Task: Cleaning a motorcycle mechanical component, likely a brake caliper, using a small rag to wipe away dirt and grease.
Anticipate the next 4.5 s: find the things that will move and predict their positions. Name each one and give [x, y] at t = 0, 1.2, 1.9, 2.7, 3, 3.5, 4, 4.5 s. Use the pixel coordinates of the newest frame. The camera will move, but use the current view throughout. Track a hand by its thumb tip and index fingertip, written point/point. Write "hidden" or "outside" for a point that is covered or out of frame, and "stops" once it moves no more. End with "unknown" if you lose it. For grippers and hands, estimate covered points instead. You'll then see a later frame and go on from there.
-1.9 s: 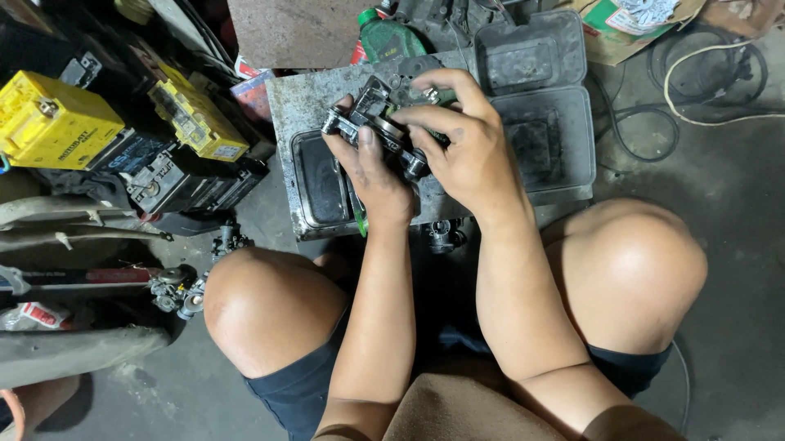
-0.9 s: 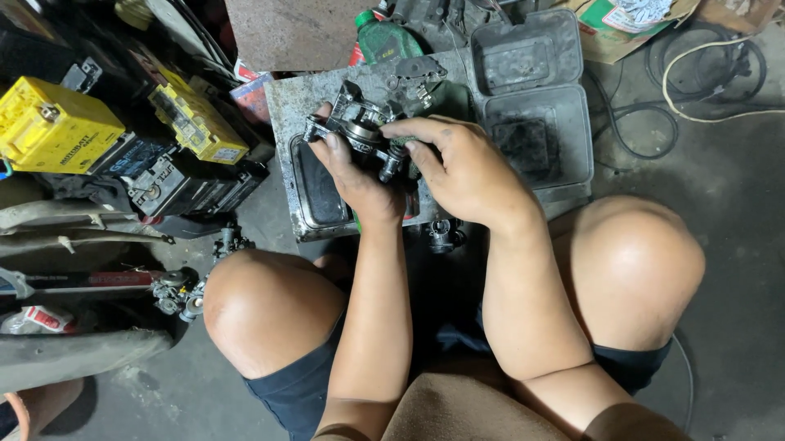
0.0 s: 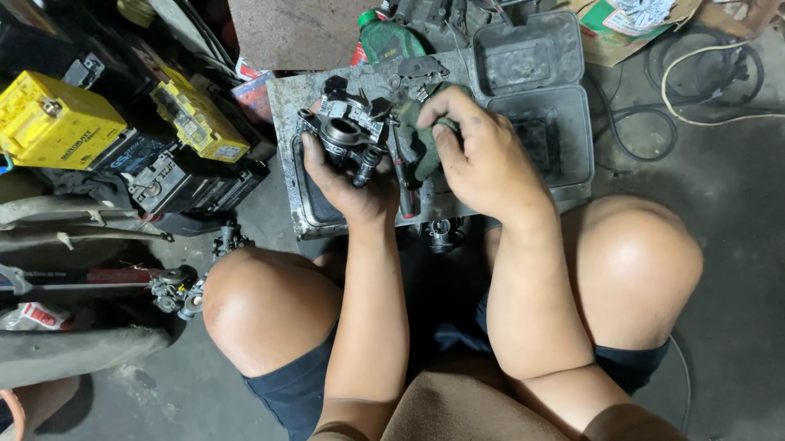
black metal brake caliper: [348, 132] [364, 147] [396, 155] [396, 152] [389, 144] [387, 138] [384, 130] [374, 128]
small green rag: [427, 135] [430, 127] [433, 145] [437, 150] [437, 143] [439, 140] [426, 128] [421, 125]
left hand: [306, 140]/[316, 113] [322, 127]/[358, 104] [373, 133]/[395, 117] [383, 131]/[364, 101] [386, 140]/[364, 100] [393, 149]/[375, 113] [379, 131]/[364, 97] [330, 105]/[346, 86]
right hand: [440, 132]/[422, 125] [441, 130]/[427, 108] [435, 177]/[404, 165] [423, 167]/[408, 166] [413, 158]/[402, 150] [423, 159]/[414, 154] [430, 122]/[421, 108] [410, 148]/[390, 134]

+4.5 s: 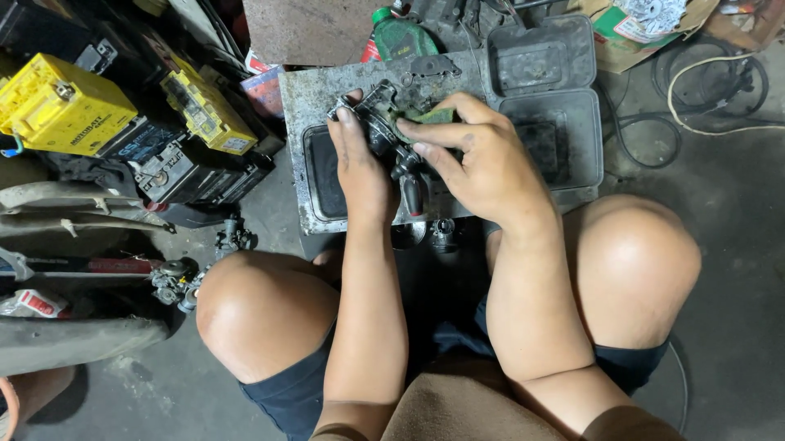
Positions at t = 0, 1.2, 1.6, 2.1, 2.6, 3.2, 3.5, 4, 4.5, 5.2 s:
black metal brake caliper: [383, 125] [384, 138] [383, 143] [374, 161] [370, 151] [349, 130] [363, 126] [384, 122] [380, 125] [404, 132]
small green rag: [432, 123] [439, 113] [441, 108] [439, 109] [437, 108] [424, 130] [435, 104] [427, 118] [432, 120] [445, 114]
left hand: [341, 100]/[355, 81] [344, 121]/[372, 93] [339, 125]/[371, 91] [321, 142]/[367, 93] [317, 142]/[350, 96] [303, 129]/[323, 103] [320, 126]/[339, 99] [373, 121]/[363, 94] [359, 123]/[352, 97] [433, 140]/[400, 86]
right hand: [420, 145]/[401, 130] [438, 118]/[434, 94] [450, 100]/[447, 81] [450, 101]/[447, 80] [439, 118]/[440, 76] [414, 146]/[411, 114] [420, 122]/[438, 69] [445, 137]/[422, 95] [424, 133]/[425, 99] [434, 125]/[437, 86]

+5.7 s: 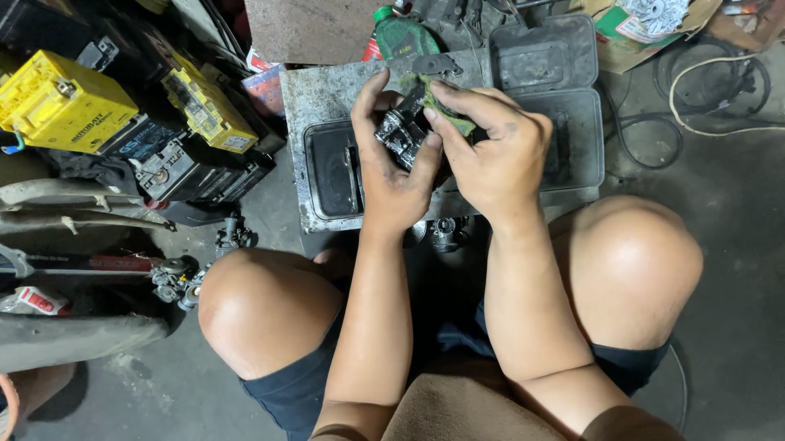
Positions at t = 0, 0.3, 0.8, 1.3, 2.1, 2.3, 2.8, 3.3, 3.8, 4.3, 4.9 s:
black metal brake caliper: [406, 127] [400, 125] [384, 119] [376, 136] [380, 163] [381, 167] [387, 173] [394, 163] [394, 171] [399, 164] [396, 163]
small green rag: [449, 108] [456, 110] [443, 108] [453, 115] [420, 147] [433, 135] [434, 148] [448, 144] [451, 141] [455, 157] [452, 148]
left hand: [434, 142]/[385, 76] [427, 144]/[375, 79] [364, 120]/[360, 88] [331, 129]/[353, 94] [326, 127]/[379, 98] [327, 125]/[389, 101] [348, 126]/[383, 119] [362, 120]/[386, 120] [362, 124]/[395, 124] [364, 117]/[408, 125] [365, 115]/[405, 118]
right hand: [433, 116]/[441, 87] [442, 107]/[438, 81] [451, 96]/[451, 73] [439, 109]/[451, 81] [407, 163]/[412, 145] [419, 132]/[431, 114] [410, 168]/[406, 144] [425, 148]/[420, 131] [423, 164]/[430, 137] [436, 158]/[425, 138] [426, 155]/[419, 136]

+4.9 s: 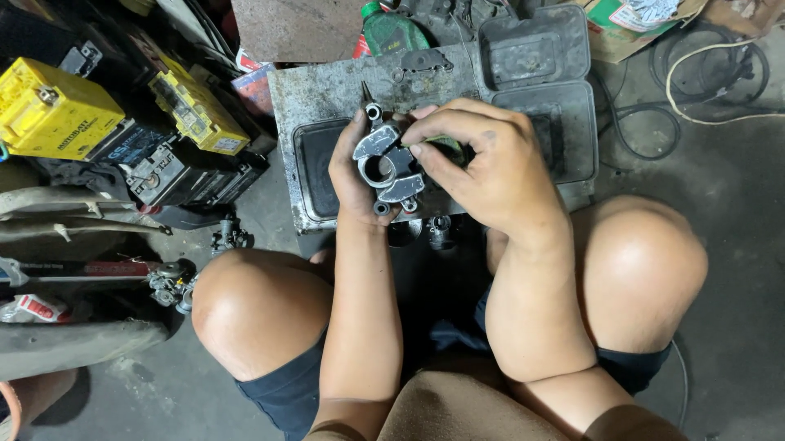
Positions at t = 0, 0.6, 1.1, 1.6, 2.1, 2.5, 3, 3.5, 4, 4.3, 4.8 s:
black metal brake caliper: [389, 163] [386, 166] [376, 166] [379, 165] [387, 159] [393, 159] [401, 166] [404, 165] [405, 167] [405, 168] [397, 171]
small green rag: [444, 148] [440, 149] [435, 160] [436, 157] [436, 152] [433, 156] [450, 161] [445, 161] [455, 162] [468, 164] [458, 154]
left hand: [356, 115]/[396, 117] [351, 120]/[400, 123] [346, 119]/[388, 122] [340, 120]/[385, 120] [345, 114]/[398, 107] [350, 116]/[376, 113] [366, 121]/[379, 123] [372, 120]/[390, 122] [374, 121]/[396, 126] [373, 121]/[395, 126] [370, 120]/[403, 125]
right hand: [418, 156]/[410, 137] [426, 165]/[414, 139] [428, 178]/[407, 160] [432, 172]/[417, 154] [437, 166]/[416, 145] [421, 165]/[408, 152] [437, 169]/[441, 153] [422, 173]/[433, 157] [437, 174]/[440, 155] [453, 172]/[456, 158] [442, 156]/[456, 144]

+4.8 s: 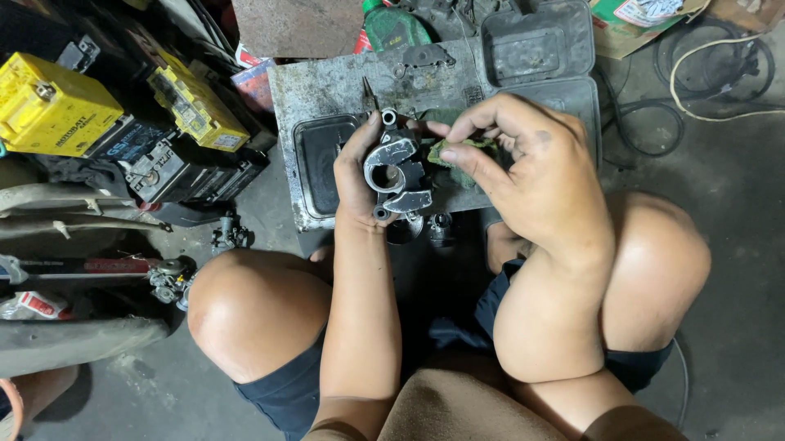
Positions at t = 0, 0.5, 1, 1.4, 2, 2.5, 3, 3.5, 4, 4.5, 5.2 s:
black metal brake caliper: [397, 169] [406, 165] [399, 162] [383, 164] [364, 177] [382, 195] [384, 195] [398, 197] [428, 205] stops
small green rag: [460, 153] [449, 151] [455, 139] [459, 140] [455, 139] [469, 131] [440, 152] [448, 147] [459, 153] [452, 143] [452, 137]
left hand: [371, 117]/[404, 123] [379, 118]/[403, 127] [372, 113]/[395, 118] [365, 118]/[406, 117] [352, 117]/[425, 98] [358, 133]/[426, 135] [369, 131]/[433, 120] [378, 137]/[431, 90] [406, 128]/[440, 105] [403, 131]/[426, 99] [426, 148]/[429, 94]
right hand: [444, 155]/[459, 143] [428, 165]/[436, 139] [426, 145]/[442, 132] [435, 134]/[452, 126] [441, 130]/[456, 119] [447, 116]/[464, 98] [417, 166]/[414, 133] [434, 163]/[430, 126] [443, 167]/[442, 145] [452, 163]/[440, 143] [439, 149]/[449, 141]

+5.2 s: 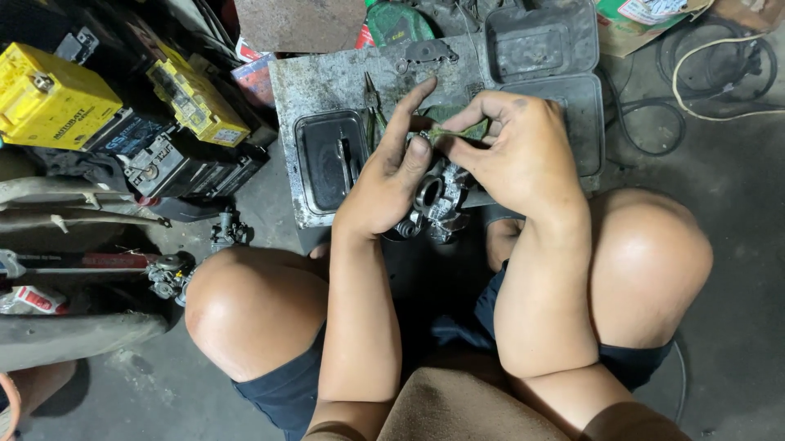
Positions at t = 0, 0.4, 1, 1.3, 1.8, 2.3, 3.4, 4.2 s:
black metal brake caliper: [437, 196] [429, 189] [399, 163] [393, 150] [366, 140] [377, 123] [409, 110] [552, 21]
small green rag: [456, 127] [460, 115] [442, 140] stops
left hand: [429, 140]/[432, 86] [394, 129]/[424, 82] [332, 115]/[390, 68] [328, 114]/[372, 73] [311, 112]/[365, 75] [324, 106]/[378, 78] [358, 89]/[435, 68] [384, 93]/[414, 87]
right hand: [442, 142]/[452, 133] [461, 103]/[471, 97] [452, 124]/[454, 123] [453, 118]/[434, 101] [432, 158]/[420, 149] [407, 164]/[416, 121] [420, 146]/[439, 89] [557, 28]/[593, 13]

